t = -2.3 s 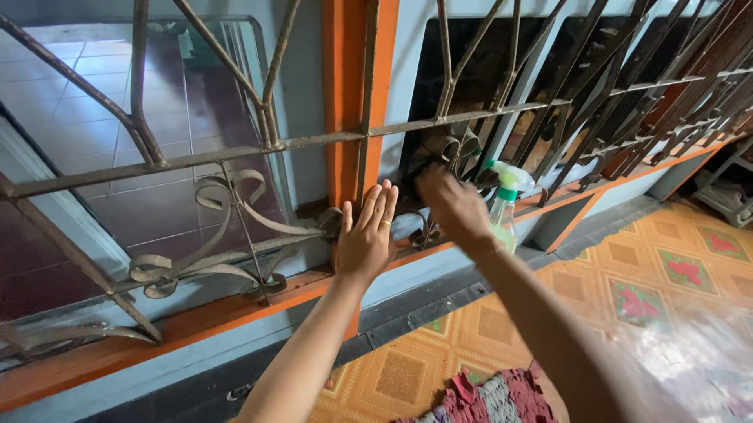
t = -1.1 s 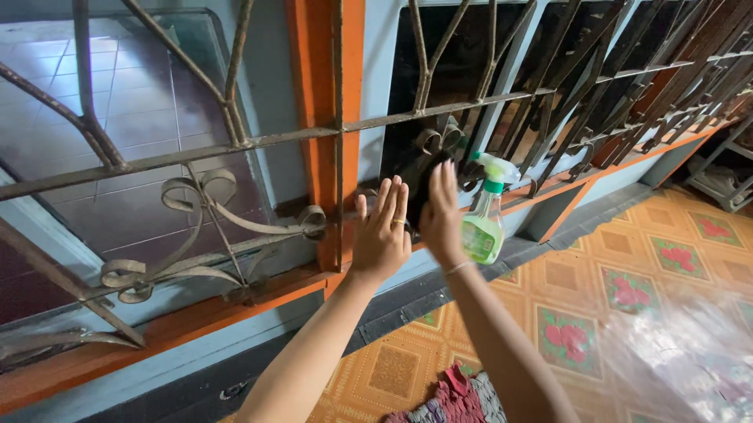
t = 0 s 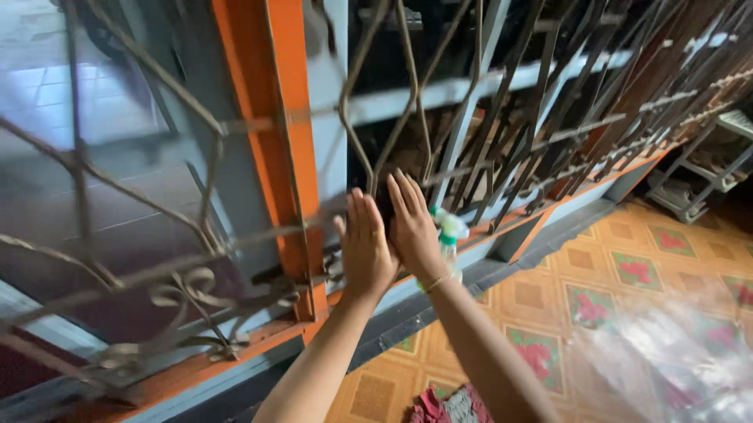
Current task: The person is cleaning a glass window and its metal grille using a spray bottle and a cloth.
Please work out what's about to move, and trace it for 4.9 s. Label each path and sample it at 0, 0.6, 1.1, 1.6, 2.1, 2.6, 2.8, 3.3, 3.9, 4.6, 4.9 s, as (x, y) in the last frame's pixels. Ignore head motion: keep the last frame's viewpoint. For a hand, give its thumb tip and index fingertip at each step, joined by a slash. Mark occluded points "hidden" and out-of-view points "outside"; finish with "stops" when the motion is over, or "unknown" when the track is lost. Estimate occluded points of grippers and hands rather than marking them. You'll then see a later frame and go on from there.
black cleaning cloth: (388, 200) (395, 204) (415, 222) (455, 246) (462, 194) (450, 235) (465, 199) (401, 219) (406, 237) (353, 252) (355, 247)
left hand: (388, 230)/(366, 195) (380, 224)/(386, 182) (388, 248)/(392, 207) (380, 248)/(382, 206) (382, 257)/(384, 216) (382, 258)/(384, 216) (380, 260)/(383, 217) (387, 271)/(383, 225) (390, 268)/(392, 220) (309, 323)/(313, 269) (311, 324)/(319, 269)
right hand: (400, 208)/(396, 178) (396, 231)/(391, 197) (415, 244)/(407, 208) (470, 231)/(458, 211) (466, 212)/(456, 183) (460, 228)/(447, 201) (469, 224)/(452, 195) (402, 251)/(393, 218) (391, 263)/(387, 236) (359, 279)/(349, 245) (361, 276)/(356, 246)

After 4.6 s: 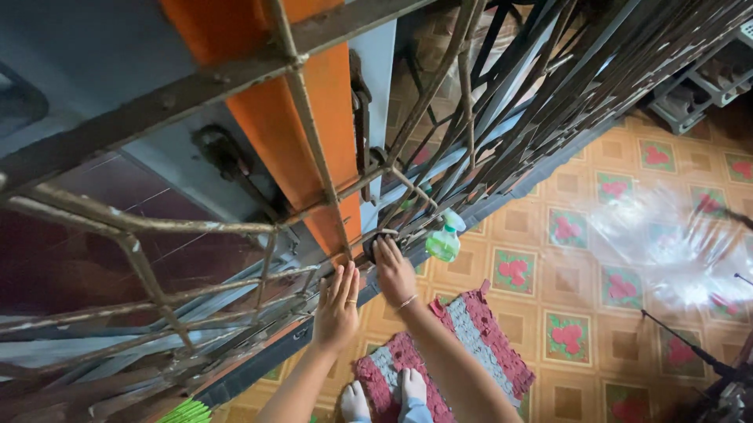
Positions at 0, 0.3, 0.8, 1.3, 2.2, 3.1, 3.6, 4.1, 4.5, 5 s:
black cleaning cloth: (374, 248) (375, 245) (377, 236) (430, 217) (440, 185) (436, 202) (430, 181) (423, 185) stops
left hand: (352, 298)/(353, 270) (352, 298)/(356, 268) (374, 279)/(380, 251) (398, 257)/(404, 228) (391, 219)/(401, 184) (396, 223)/(404, 190) (424, 212)/(414, 176) (401, 216)/(400, 185) (402, 218)/(399, 183) (399, 218)/(399, 190)
right hand: (378, 265)/(371, 244) (380, 266)/(376, 244) (378, 263)/(372, 240) (446, 222)/(452, 190) (435, 200)/(428, 174) (440, 216)/(421, 201) (447, 166)/(449, 128) (436, 174)/(437, 135) stops

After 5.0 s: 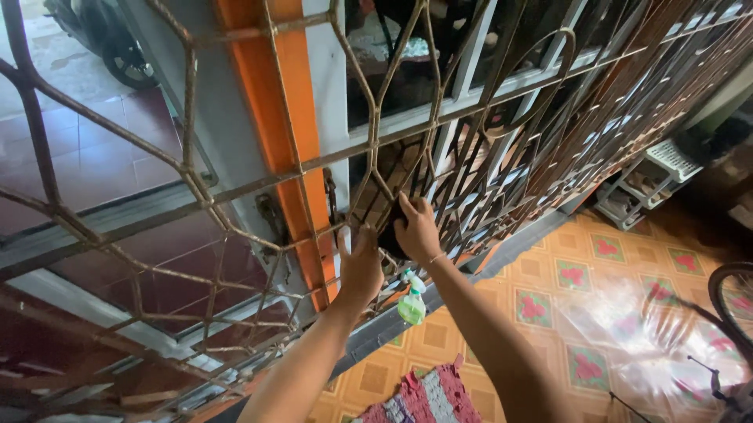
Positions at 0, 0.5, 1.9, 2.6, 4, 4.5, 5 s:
black cleaning cloth: (393, 231) (436, 193) (427, 212) (457, 199) (433, 204) (429, 196) (426, 193)
left hand: (373, 258)/(373, 234) (381, 253)/(376, 217) (396, 220)/(404, 183) (400, 215)/(403, 179) (409, 227)/(402, 176) stops
right hand: (399, 223)/(400, 194) (436, 201)/(424, 179) (434, 198)/(436, 164) (453, 191)/(444, 161) (436, 183)/(437, 163) (433, 178)/(434, 159) (431, 173)/(432, 163)

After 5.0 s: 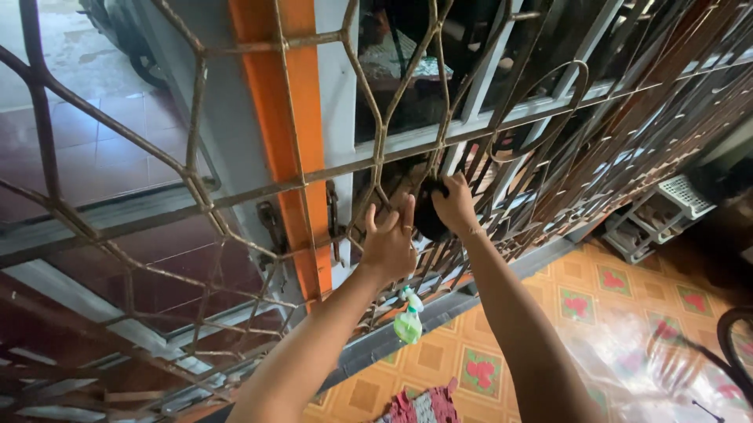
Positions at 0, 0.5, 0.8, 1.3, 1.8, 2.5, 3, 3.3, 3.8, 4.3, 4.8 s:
black cleaning cloth: (431, 211) (434, 190) (431, 207) (450, 198) (455, 206) (490, 162) (520, 158) (473, 190) (469, 190) (458, 173) (470, 172)
left hand: (408, 245)/(405, 196) (409, 246)/(405, 195) (409, 248)/(404, 194) (409, 248)/(405, 194) (406, 250)/(407, 198) (418, 233)/(418, 188) (422, 233)/(423, 185) (419, 229)/(424, 183) (413, 222)/(419, 177) (414, 182)/(416, 137) (410, 188)/(416, 141)
right hand: (437, 191)/(439, 182) (439, 164)/(441, 154) (437, 187)/(440, 177) (452, 203)/(445, 184) (460, 203)/(453, 182) (487, 174)/(468, 150) (496, 158)/(481, 136) (469, 197)/(458, 179) (467, 191)/(453, 174) (473, 148)/(481, 112) (481, 147)/(480, 117)

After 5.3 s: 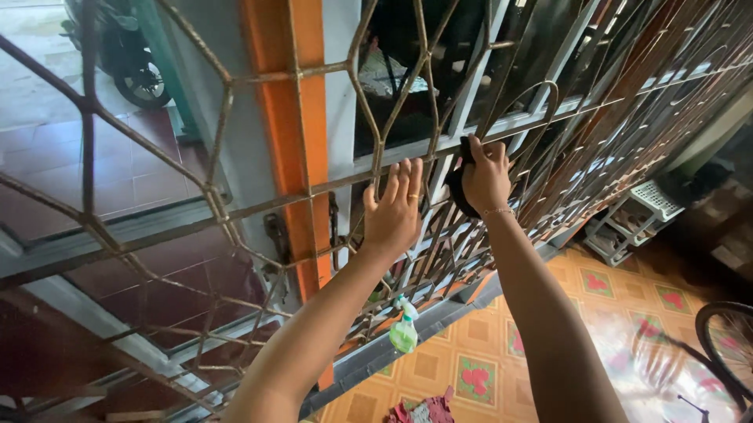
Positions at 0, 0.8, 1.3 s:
black cleaning cloth: (461, 184) (405, 211) (406, 214)
left hand: (409, 205)/(415, 161) (369, 211)/(365, 168) (375, 212)/(370, 165)
right hand: (472, 164)/(468, 135) (409, 178)/(407, 154) (411, 180)/(407, 150)

